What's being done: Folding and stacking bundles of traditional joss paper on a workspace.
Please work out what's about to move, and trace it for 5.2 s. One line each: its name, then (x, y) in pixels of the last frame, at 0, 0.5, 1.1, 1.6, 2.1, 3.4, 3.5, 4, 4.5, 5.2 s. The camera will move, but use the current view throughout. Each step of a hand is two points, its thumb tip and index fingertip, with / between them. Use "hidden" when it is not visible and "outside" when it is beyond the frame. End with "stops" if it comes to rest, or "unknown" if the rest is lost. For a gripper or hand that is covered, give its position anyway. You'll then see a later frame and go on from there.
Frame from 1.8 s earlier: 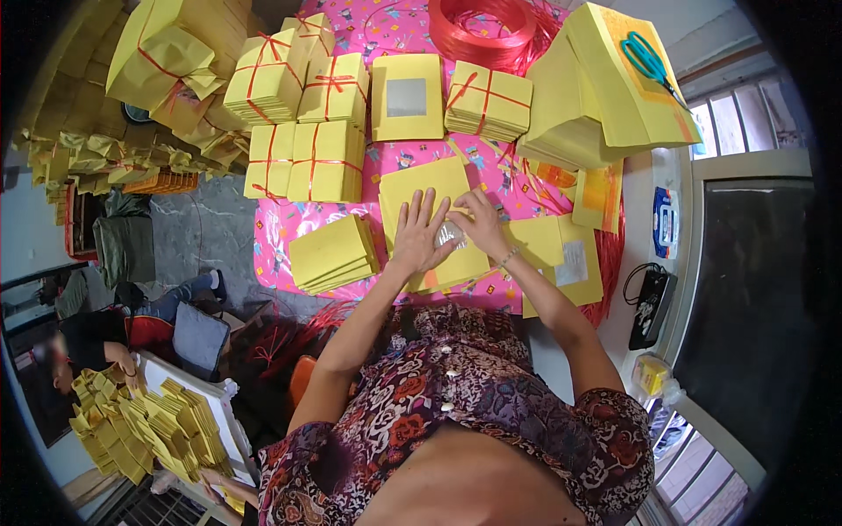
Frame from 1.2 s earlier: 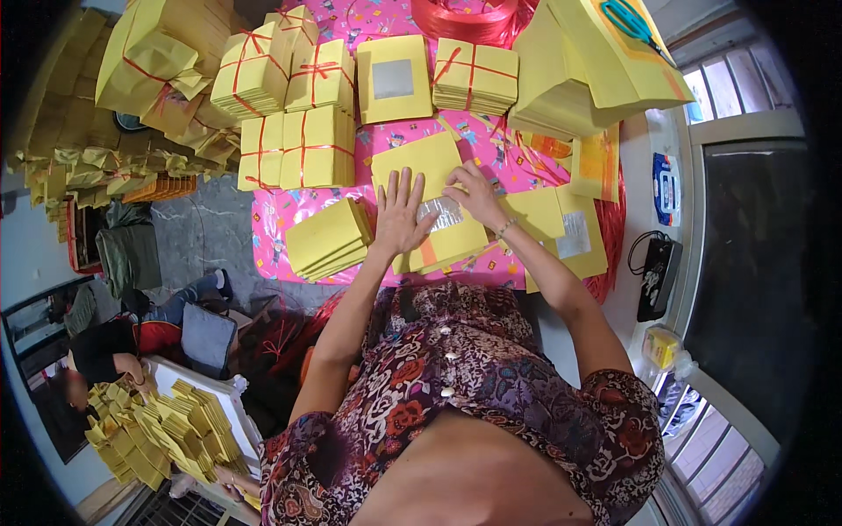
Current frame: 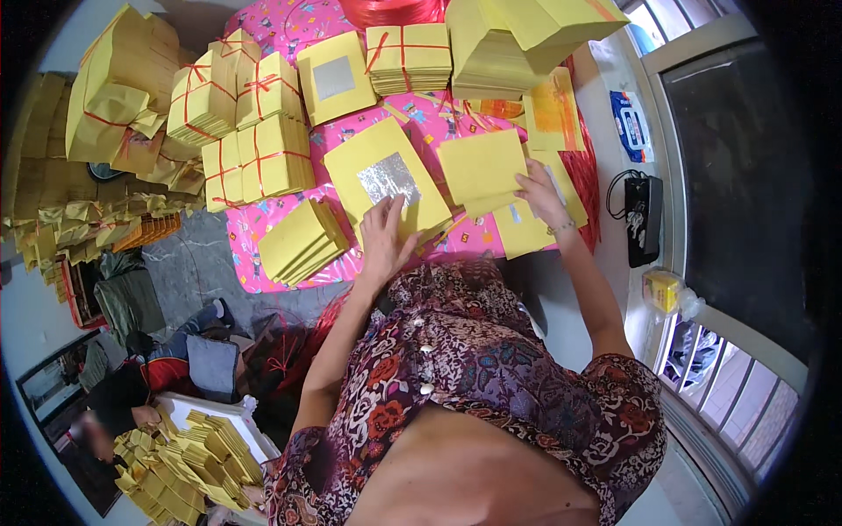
yellow joss paper sheet with silver foil: (482, 166) (489, 181) stops
yellow joss paper sheet with silver foil: (385, 178) (385, 178) (362, 179) (358, 180) (361, 178) (348, 155) (349, 154) (351, 155) (350, 152) (363, 149)
left hand: (416, 233)/(402, 196) (409, 244)/(403, 211) (408, 242)/(400, 226) (399, 223)/(397, 222) (401, 216)/(397, 220) (407, 200)/(390, 160) (407, 199)/(391, 159) (409, 200)/(393, 160) (411, 202)/(392, 162) (400, 201)/(380, 157)
right hand: (515, 174)/(514, 160) (522, 186)/(528, 168) (449, 223)/(445, 212) (435, 202)/(440, 201) (432, 197)/(438, 202) (376, 125)/(379, 119) (370, 131)/(370, 125) (367, 136)/(366, 132) (386, 146)/(389, 138) (400, 179)/(396, 162)

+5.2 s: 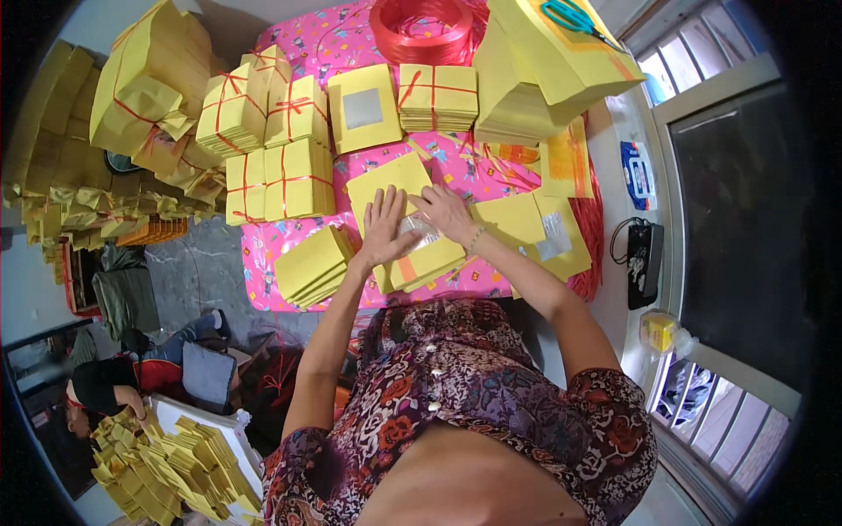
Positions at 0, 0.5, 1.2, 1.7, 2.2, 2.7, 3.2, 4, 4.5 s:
yellow joss paper sheet with silver foil: (389, 184) (380, 180) (492, 216) stops
sliding window pane with dark glass: (732, 230) (732, 230) (732, 230) (732, 230) (732, 230) (732, 250) (738, 238) (736, 199) (741, 199)
left hand: (416, 236)/(400, 191) (366, 202)/(342, 193) (474, 243)/(452, 215) (475, 274)/(473, 250) (499, 335)/(518, 324) (578, 382)/(601, 376) (584, 368)/(606, 364) (582, 372)/(602, 365) (582, 376)/(602, 371)
right hand: (417, 215)/(415, 198) (414, 197)/(413, 188) (521, 228)/(529, 214) (523, 228)/(529, 218) (598, 311)/(608, 307) (690, 350)/(705, 361) (695, 341)/(710, 341) (695, 352)/(712, 362) (698, 359)/(714, 364)

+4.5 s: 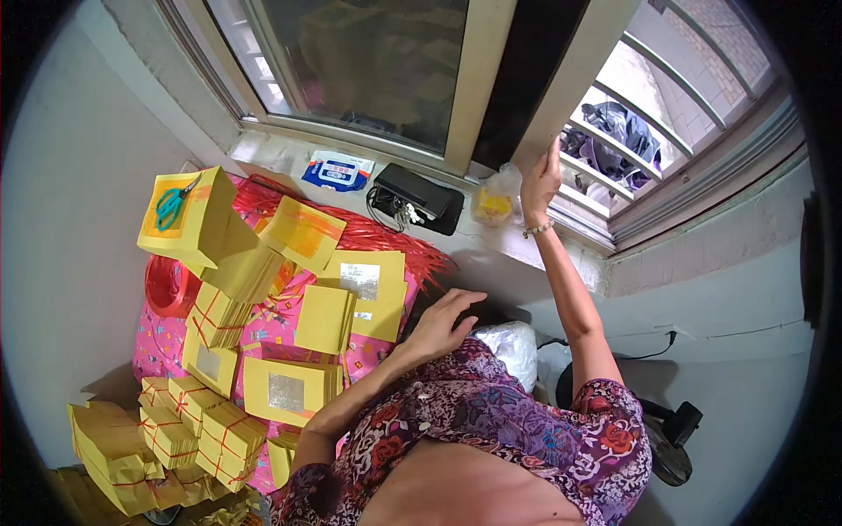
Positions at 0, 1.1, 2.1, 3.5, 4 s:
left hand: (473, 320)/(481, 295) (438, 325)/(438, 299) (384, 405)/(374, 387) (330, 410)/(317, 404) (322, 407)/(320, 406)
right hand: (545, 155)/(559, 132) (485, 78)/(468, 87) (364, 366)/(357, 366) (331, 378)/(319, 380) (320, 381)/(320, 377)

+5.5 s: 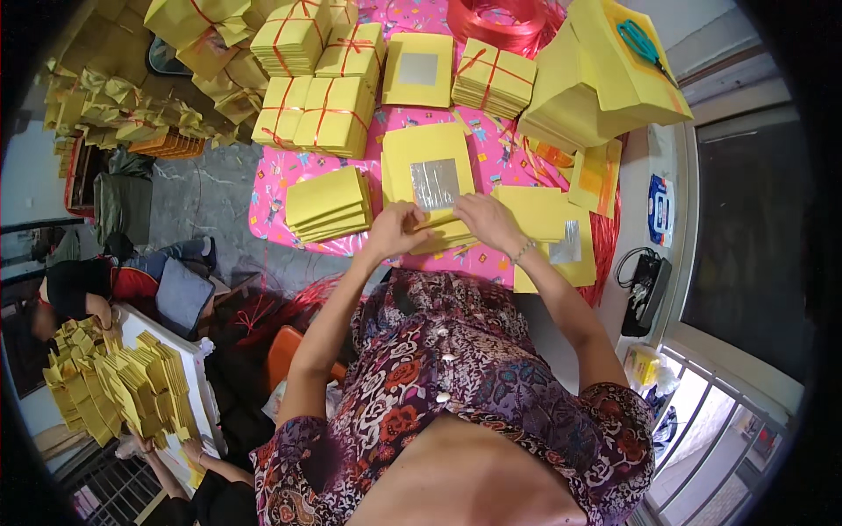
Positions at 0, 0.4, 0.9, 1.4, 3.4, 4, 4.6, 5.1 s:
yellow joss paper sheet with silver foil: (429, 174) (427, 153) (425, 152) (426, 152) (425, 151) (431, 152) (437, 170) (435, 183)
left hand: (425, 230)/(420, 220) (433, 212)/(438, 176) (446, 200)/(441, 159) (448, 203)/(440, 162) (431, 199)/(417, 162) (411, 182)/(391, 169) (420, 183)/(415, 161) (416, 185)/(416, 168)
right hand: (458, 214)/(462, 208) (448, 140)/(454, 142) (429, 130)/(427, 124) (426, 135)/(425, 130) (443, 189)/(442, 172) (460, 180)/(479, 170) (459, 189)/(461, 179) (453, 196)/(447, 195)

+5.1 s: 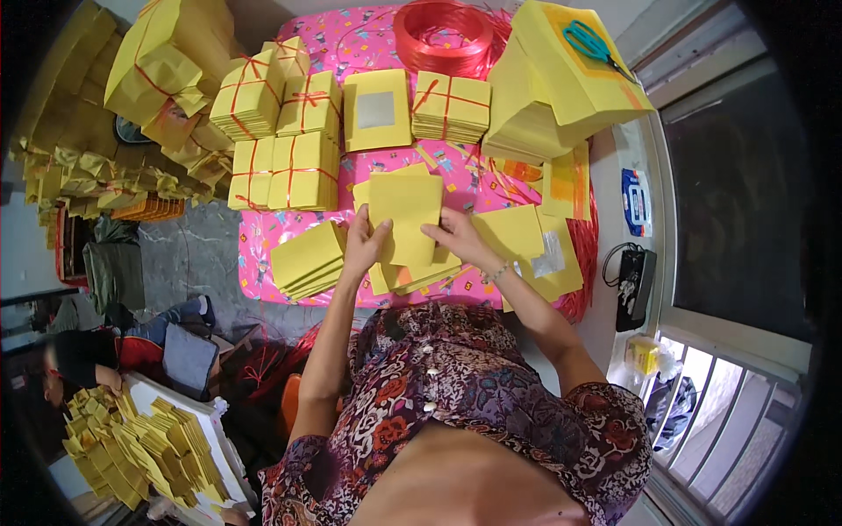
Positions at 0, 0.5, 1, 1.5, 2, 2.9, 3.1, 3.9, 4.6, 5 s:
yellow joss paper sheet with silver foil: (404, 218) (410, 225) (434, 251) (504, 223) (505, 229) (513, 235) stops
yellow joss paper sheet with silver foil: (413, 237) (413, 237) (413, 237) (413, 237) (413, 237) (402, 232) (401, 232) (392, 227) (392, 200) (390, 200)
left hand: (390, 221)/(387, 204) (398, 226)/(392, 209) (421, 245)/(423, 222) (406, 231)/(402, 216) (422, 282)/(420, 259) (418, 264)/(413, 263) (418, 263)/(414, 264) (417, 257)/(412, 230) (425, 236)/(417, 197) (427, 238)/(417, 199)
right hand: (425, 224)/(420, 223) (434, 253)/(428, 255) (464, 240)/(458, 235) (533, 232)/(531, 229) (525, 238)/(532, 227) (445, 256)/(450, 252) (445, 254)/(450, 251) (431, 204)/(437, 203) (402, 174)/(396, 168) (399, 177)/(392, 170)

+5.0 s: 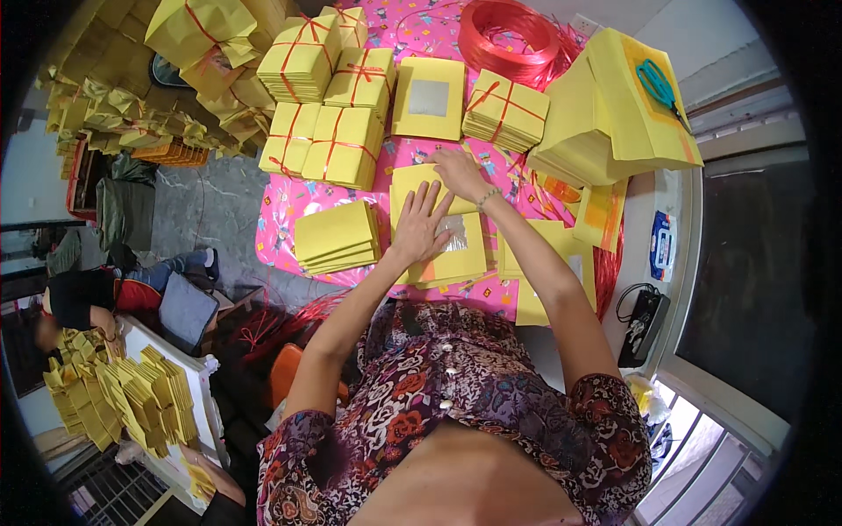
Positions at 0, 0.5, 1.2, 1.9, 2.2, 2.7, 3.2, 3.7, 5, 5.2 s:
yellow joss paper sheet with silver foil: (433, 189) (431, 189) (437, 186) (438, 184) (442, 187) (473, 223) (499, 247) (539, 241) stops
yellow joss paper sheet with silver foil: hidden hidden hidden (475, 252) (475, 252) (475, 252) (475, 252) (475, 252) (454, 239) (452, 234)
left hand: (452, 232)/(450, 193) (457, 238)/(448, 193) (449, 244)/(440, 195) (416, 194)/(389, 174) (415, 203)/(392, 190) (436, 228)/(407, 203) (474, 241)/(477, 221) (456, 242)/(457, 225) (430, 275)/(428, 263) (429, 267)/(425, 264)
right hand: (435, 168)/(429, 159) (444, 172)/(442, 163) (451, 214)/(456, 207) (457, 207)/(454, 196) (460, 215)/(472, 200) (482, 244)/(485, 225) (521, 247)/(525, 233) (561, 253)/(568, 251) (467, 273)/(468, 264) (465, 267)/(469, 262)

